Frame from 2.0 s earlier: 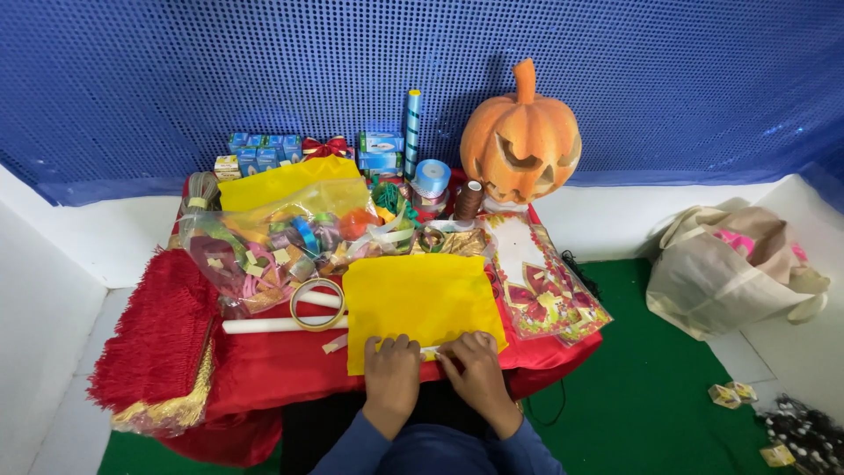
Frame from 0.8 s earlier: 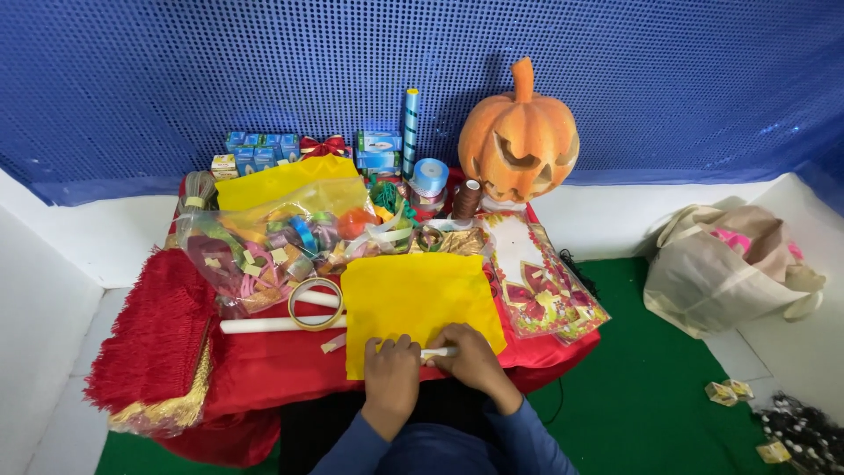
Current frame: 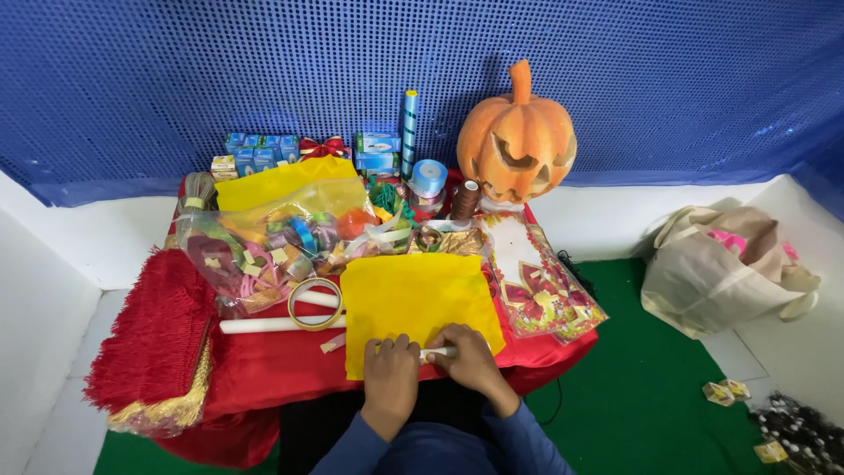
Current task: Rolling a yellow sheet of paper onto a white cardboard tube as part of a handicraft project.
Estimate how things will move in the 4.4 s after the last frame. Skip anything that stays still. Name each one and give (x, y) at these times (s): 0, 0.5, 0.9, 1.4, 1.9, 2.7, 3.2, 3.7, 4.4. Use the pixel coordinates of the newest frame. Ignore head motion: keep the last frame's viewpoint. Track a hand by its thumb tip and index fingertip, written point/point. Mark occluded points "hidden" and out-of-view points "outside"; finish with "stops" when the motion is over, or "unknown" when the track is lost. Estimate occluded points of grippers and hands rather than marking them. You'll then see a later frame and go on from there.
left hand: (414, 353)/(413, 359) (417, 356)/(414, 356) (418, 358)/(413, 355) (420, 360)/(413, 363) (418, 364)/(413, 364) (418, 348)/(413, 351) (418, 344)/(417, 342) (421, 346)/(415, 347) (419, 343)/(414, 351)
right hand: (429, 355)/(433, 350) (436, 343)/(428, 343) (443, 348)/(428, 345) (439, 356)/(432, 346) (446, 351)/(433, 340) (442, 317)/(436, 305) (431, 360)/(427, 345) (426, 359)/(420, 344) (420, 360)/(424, 346)

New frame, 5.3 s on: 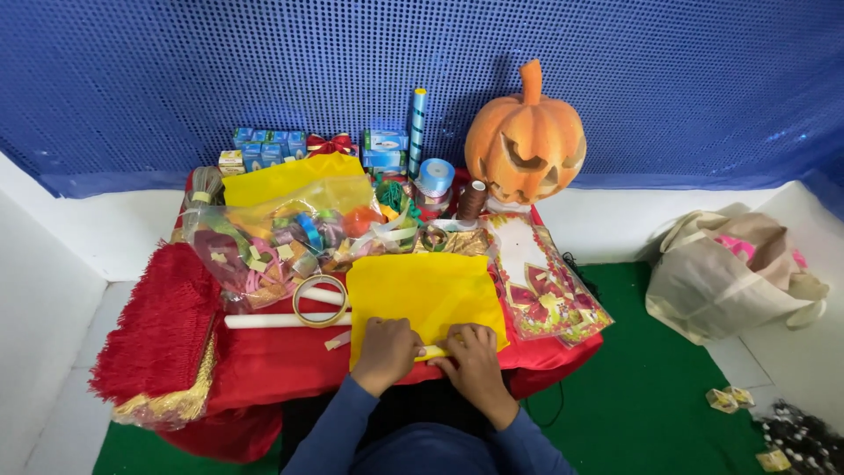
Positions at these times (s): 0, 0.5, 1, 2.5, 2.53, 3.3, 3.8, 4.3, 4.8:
left hand: (425, 346)/(419, 353) (425, 346)/(421, 349) (434, 370)/(436, 355) (436, 375)/(428, 335) (436, 374)/(428, 335) (437, 372)/(427, 333) (429, 384)/(426, 346) (372, 380)/(373, 355) (370, 371)/(362, 353)
right hand: (429, 360)/(442, 345) (428, 359)/(437, 345) (432, 355)/(435, 341) (443, 377)/(437, 354) (444, 374)/(439, 351) (453, 345)/(448, 331) stops

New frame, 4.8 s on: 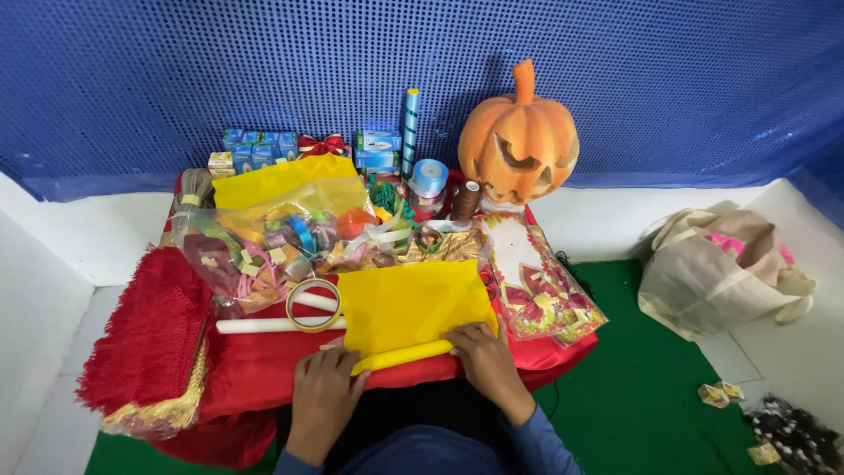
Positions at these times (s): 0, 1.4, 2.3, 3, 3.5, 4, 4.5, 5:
left hand: (366, 373)/(357, 356) (435, 372)/(421, 327) (434, 359)/(415, 312) (433, 353)/(413, 307) (432, 350)/(412, 304) stops
right hand: (452, 350)/(442, 337) (450, 338)/(451, 330) (446, 323)/(448, 320) (443, 311)/(448, 291) (452, 310)/(452, 286) (441, 342)/(428, 319) (433, 326)/(427, 317) (435, 333)/(430, 319)

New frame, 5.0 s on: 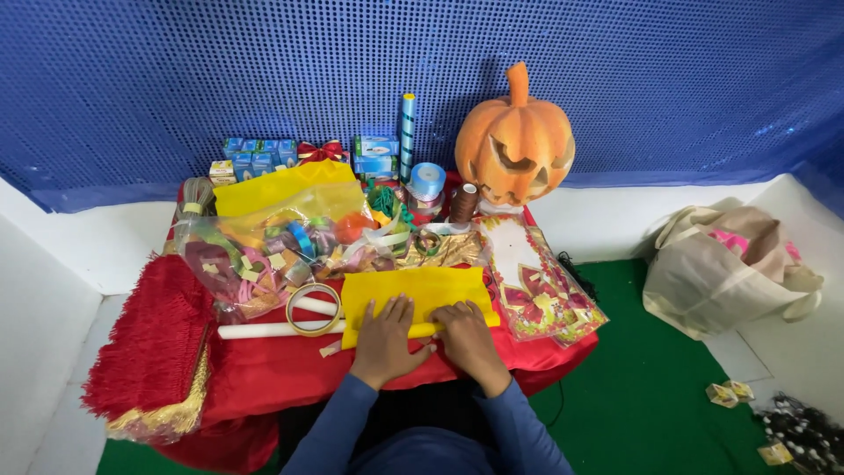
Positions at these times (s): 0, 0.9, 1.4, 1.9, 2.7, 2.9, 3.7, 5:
yellow paper sheet: (418, 303) (433, 321) (435, 322) (441, 323) (441, 323) (440, 321) (437, 318) (437, 314)
left hand: (434, 346)/(413, 303) (409, 370)/(405, 345) (348, 364)/(343, 347) (355, 362)/(326, 337) (391, 382)/(388, 357) (406, 387)/(411, 361) (449, 402)/(438, 347) (449, 376)/(429, 322)
right hand: (436, 335)/(431, 321) (461, 350)/(451, 335) (464, 349)/(455, 336) (468, 349)/(460, 337) (467, 347)/(458, 337) (468, 347)/(458, 336) (464, 338)/(452, 328) (457, 316)/(464, 302)

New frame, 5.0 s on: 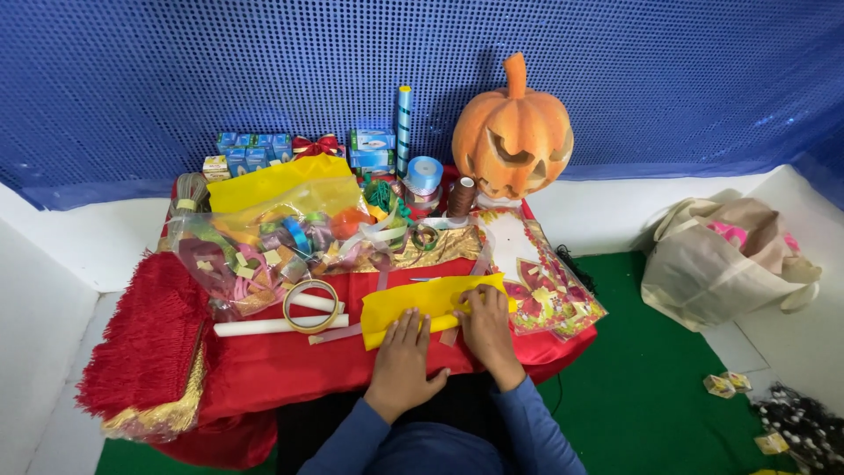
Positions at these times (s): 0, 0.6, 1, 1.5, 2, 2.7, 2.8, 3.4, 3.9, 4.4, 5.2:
yellow paper sheet: (435, 309) (435, 306) (435, 306) (434, 307) (423, 321) stops
translucent tape strip: (481, 263) (481, 263) (481, 263) (481, 263) (481, 263) (462, 273) (463, 258) (445, 252) stops
left hand: (448, 371)/(427, 317) (441, 359)/(425, 314) (440, 357)/(424, 313) (443, 358)/(422, 313) (435, 369)/(412, 326) (430, 364)/(415, 328) (430, 363)/(414, 327) (427, 361)/(412, 324) stops
right hand: (456, 311)/(463, 297) (484, 324)/(481, 315) (469, 318)/(463, 306) (459, 319)/(448, 308) (462, 310)/(451, 295) (478, 254)/(473, 254) (492, 222)/(493, 225) (468, 258)/(465, 238) (503, 246)/(498, 242) (550, 239)/(555, 247) (555, 231)/(572, 233)

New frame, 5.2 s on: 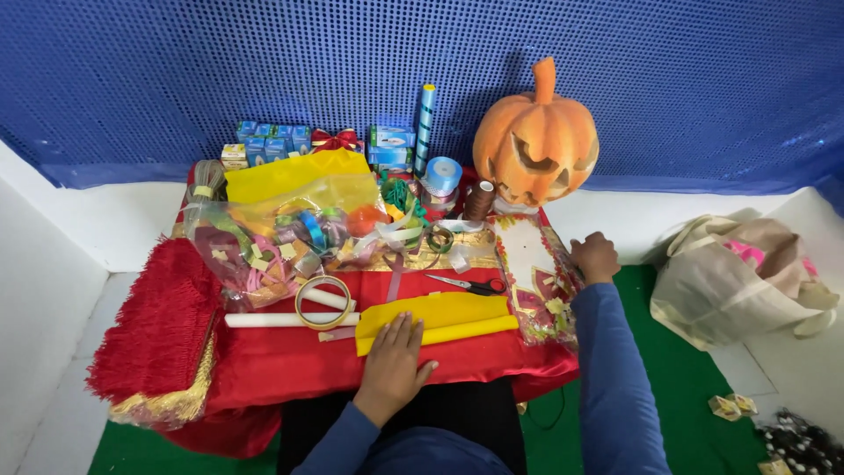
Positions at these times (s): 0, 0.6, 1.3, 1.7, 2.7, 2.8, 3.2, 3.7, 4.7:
right hand: (571, 240)/(589, 243) (451, 332)/(447, 326) (447, 338)/(437, 325) (452, 353)/(442, 338) (450, 350)/(442, 336) (451, 349)/(442, 334) (452, 347)/(440, 332) (451, 352)/(441, 332) (450, 342)/(440, 329)

